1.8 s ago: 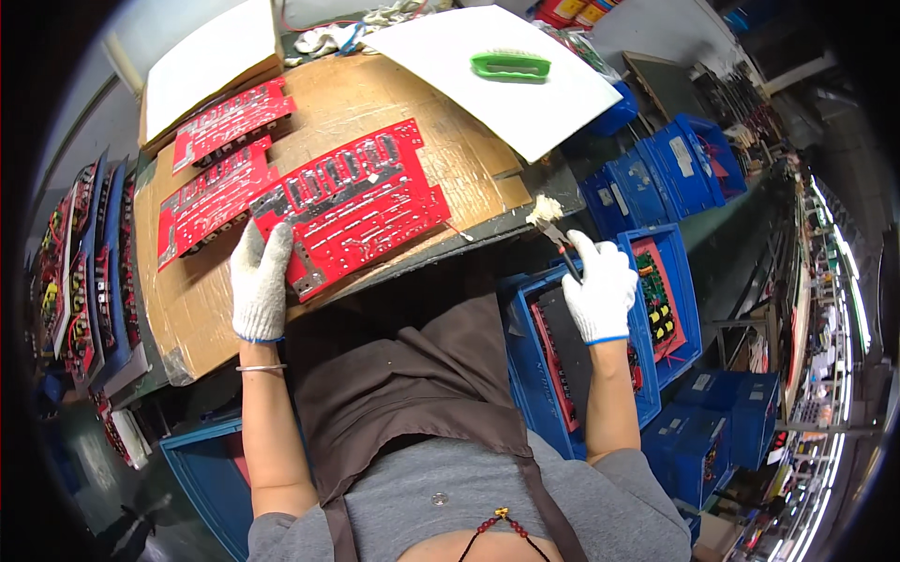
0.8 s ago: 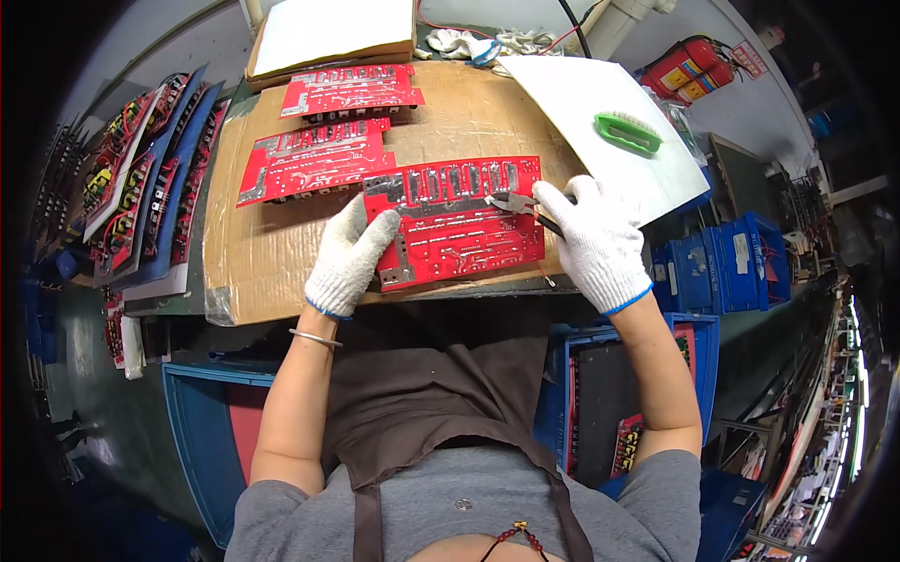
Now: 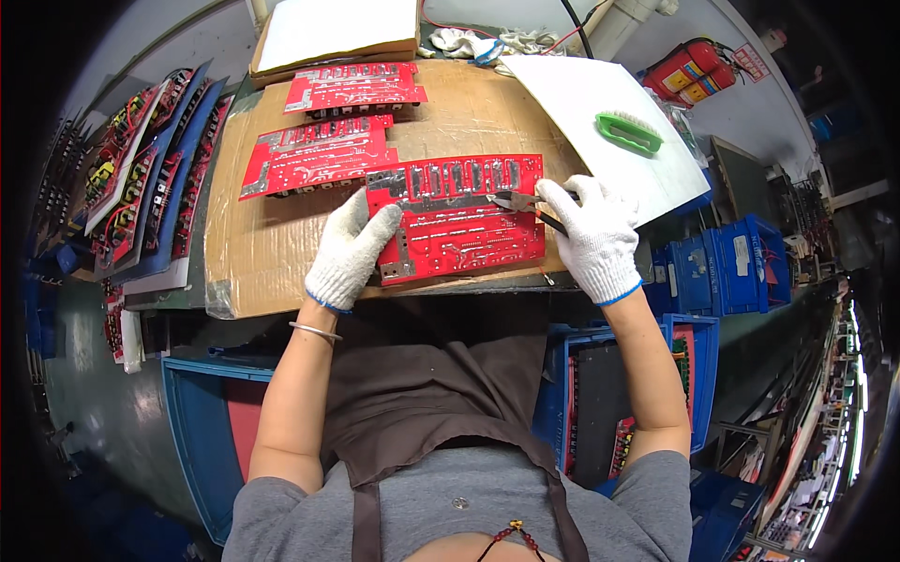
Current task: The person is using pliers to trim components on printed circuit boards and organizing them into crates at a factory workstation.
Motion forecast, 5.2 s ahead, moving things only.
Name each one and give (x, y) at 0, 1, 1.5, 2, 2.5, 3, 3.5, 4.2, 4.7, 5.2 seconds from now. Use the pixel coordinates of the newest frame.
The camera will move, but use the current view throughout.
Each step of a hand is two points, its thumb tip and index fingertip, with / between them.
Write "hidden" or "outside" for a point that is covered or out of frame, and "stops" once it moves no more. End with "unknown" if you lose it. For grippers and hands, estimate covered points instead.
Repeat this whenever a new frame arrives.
red-and-black handled cutting pliers: (530, 205) (636, 311) (643, 309) (582, 293) (556, 223) (562, 226) (555, 210) (557, 209) (571, 212) (533, 217)
left hand: (394, 209)/(394, 190) (375, 205)/(376, 187) (370, 205)/(371, 187) (387, 208)/(390, 188) stops
right hand: (560, 222)/(544, 187) (634, 341)/(644, 313) (634, 333)/(654, 304) (576, 323)/(593, 286) (548, 256)/(572, 219) (544, 250)/(574, 223) (543, 242)/(572, 208) (550, 245)/(577, 206) (554, 237)/(573, 221) (536, 249)/(556, 204)

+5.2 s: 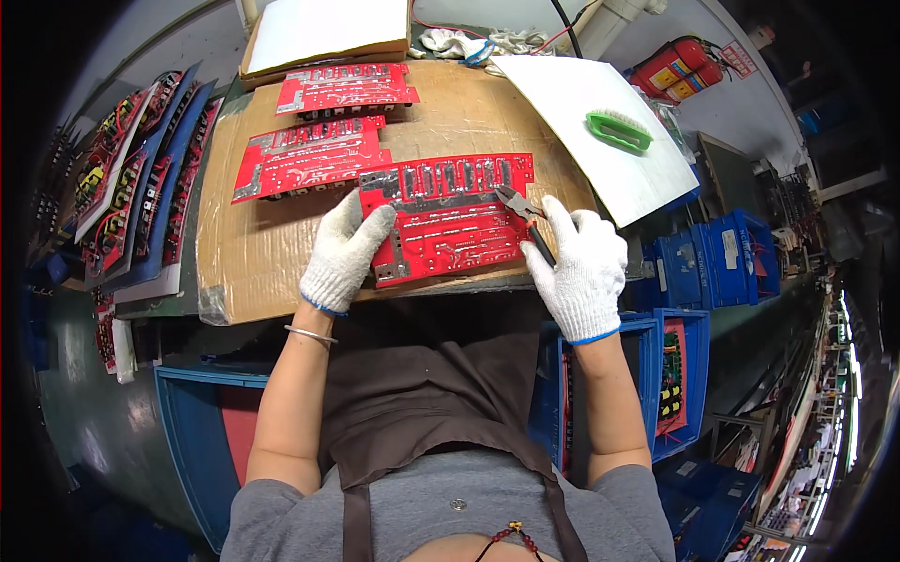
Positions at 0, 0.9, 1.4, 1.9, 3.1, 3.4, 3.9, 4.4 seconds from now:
red-and-black handled cutting pliers: (527, 215) (547, 203) (511, 232) (501, 220) (461, 210) (457, 208) (479, 173) (447, 203)
right hand: (530, 247)/(550, 202) (547, 234)/(561, 196) (508, 265)/(523, 219) (497, 254)/(511, 212) (472, 250)/(474, 196) (485, 246)/(476, 195) (506, 197)/(505, 172) (482, 218)/(476, 189)

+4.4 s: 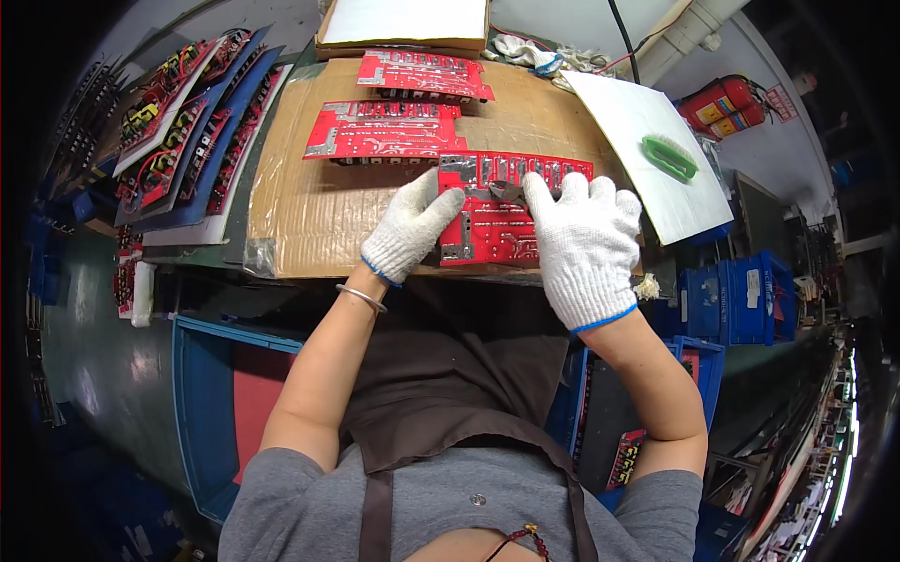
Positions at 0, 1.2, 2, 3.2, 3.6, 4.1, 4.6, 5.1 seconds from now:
red-and-black handled cutting pliers: (517, 197) (542, 215) (588, 278) (588, 289) (587, 286) (601, 282) (584, 253) (602, 248)
left hand: (460, 194)/(463, 174) (459, 193)/(462, 174) (451, 184)/(457, 175) (440, 182)/(446, 174) (442, 182)/(447, 175) (441, 183)/(447, 174) (441, 187)/(446, 176) (445, 190)/(450, 178)
right hand: (548, 215)/(546, 189) (533, 248)/(548, 210) (569, 316)/(579, 278) (579, 323)/(609, 287) (581, 321)/(608, 285) (590, 314)/(615, 287) (578, 294)/(608, 260) (590, 274)/(608, 256)

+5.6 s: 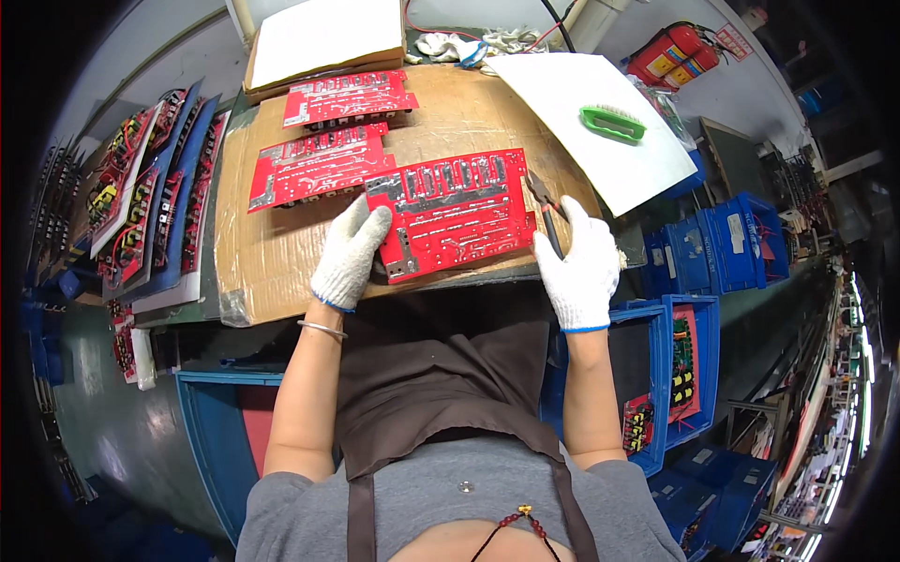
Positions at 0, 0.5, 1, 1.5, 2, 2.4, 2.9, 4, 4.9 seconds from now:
red-and-black handled cutting pliers: (544, 202) (539, 222) (441, 243) (449, 231) (503, 226) (480, 231) (452, 219) (613, 319) (659, 426)
red circuit board: (451, 214) (456, 213) (457, 215) (457, 216) (459, 219) (458, 215) (461, 214) (466, 100) (466, 100)
right hand: (540, 240)/(567, 204) (523, 258)/(544, 219) (454, 283)/(454, 229) (462, 273)/(467, 223) (504, 269)/(516, 223) (493, 273)/(502, 217) (472, 262)/(472, 210) (591, 333)/(602, 324) (648, 425)/(649, 423)

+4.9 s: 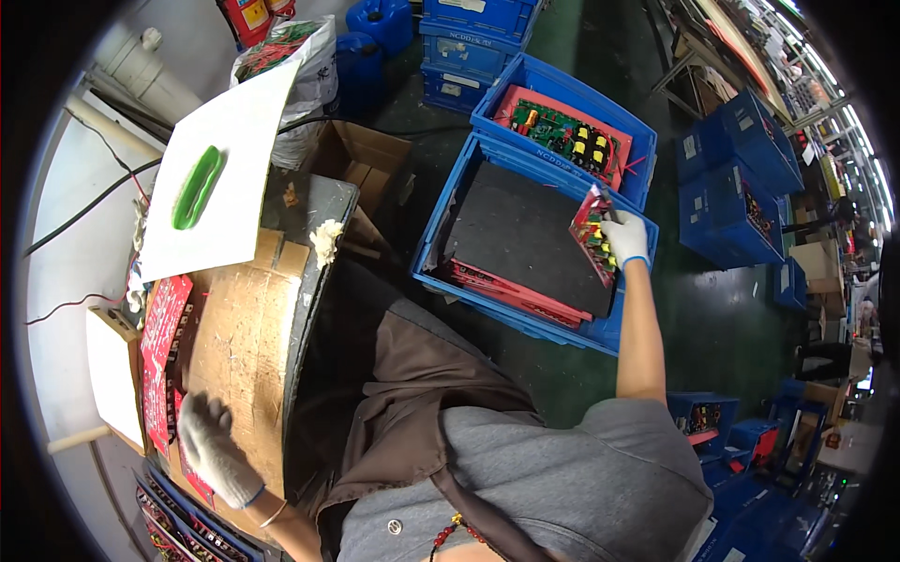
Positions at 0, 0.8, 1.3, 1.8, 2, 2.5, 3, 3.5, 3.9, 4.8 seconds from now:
red-and-black handled cutting pliers: (606, 211) (260, 408) (221, 318) (248, 338) (251, 357) (235, 343) (212, 353) (233, 352) (246, 375) (255, 379)
red circuit board: (596, 236) (212, 366) (228, 360) (238, 383) (241, 392) (238, 394) (240, 391) (238, 395) (244, 406) (257, 421)
left hand: (183, 412)/(187, 393) (162, 383)/(167, 363) (175, 365)/(181, 345) (184, 386)/(187, 363) (186, 394)/(188, 369) (183, 401)/(185, 375) (187, 391)/(188, 372) (183, 400)/(185, 374) (188, 412)/(189, 384) (193, 424)/(187, 394)
right hand: (595, 222)/(596, 218) (289, 434)/(264, 419) (271, 315)/(198, 296) (284, 356)/(245, 343) (287, 393)/(252, 371) (281, 353)/(220, 339) (259, 321)/(183, 332) (273, 342)/(223, 346) (286, 404)/(261, 393) (307, 411)/(272, 405)

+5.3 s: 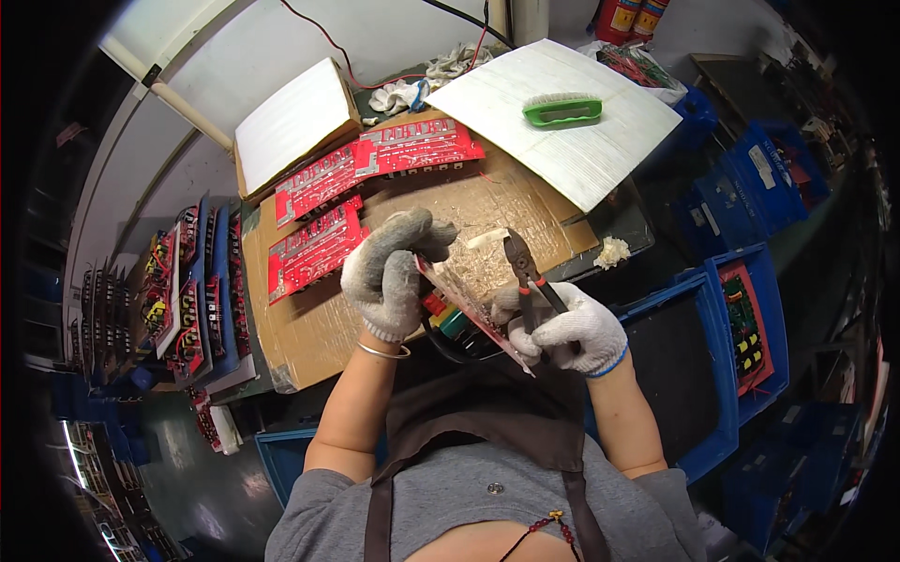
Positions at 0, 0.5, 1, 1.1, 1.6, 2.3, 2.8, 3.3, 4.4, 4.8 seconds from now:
red-and-black handled cutting pliers: (527, 274) (651, 282) (624, 281) (622, 279) (645, 272) (626, 276) (615, 278) hidden (601, 303) (560, 387)
red circuit board: (467, 313) (461, 300) (477, 303) (477, 303) (471, 298) (477, 297) (481, 302) hidden (477, 301) (476, 295)
left hand: (396, 253)/(417, 216) (376, 238)/(399, 200) (396, 235)/(414, 200) (398, 236)/(416, 201) (393, 237)/(408, 196) (400, 230)/(418, 199) (404, 232)/(424, 203) unknown
right hand: (541, 345)/(494, 310) (657, 318)/(657, 279) (635, 321)/(641, 276) (632, 323)/(640, 274) (651, 315)/(658, 268) (626, 321)/(638, 258) (600, 330)/(626, 273) (598, 319)/(614, 256) (588, 318)/(615, 264) (537, 401)/(545, 402)

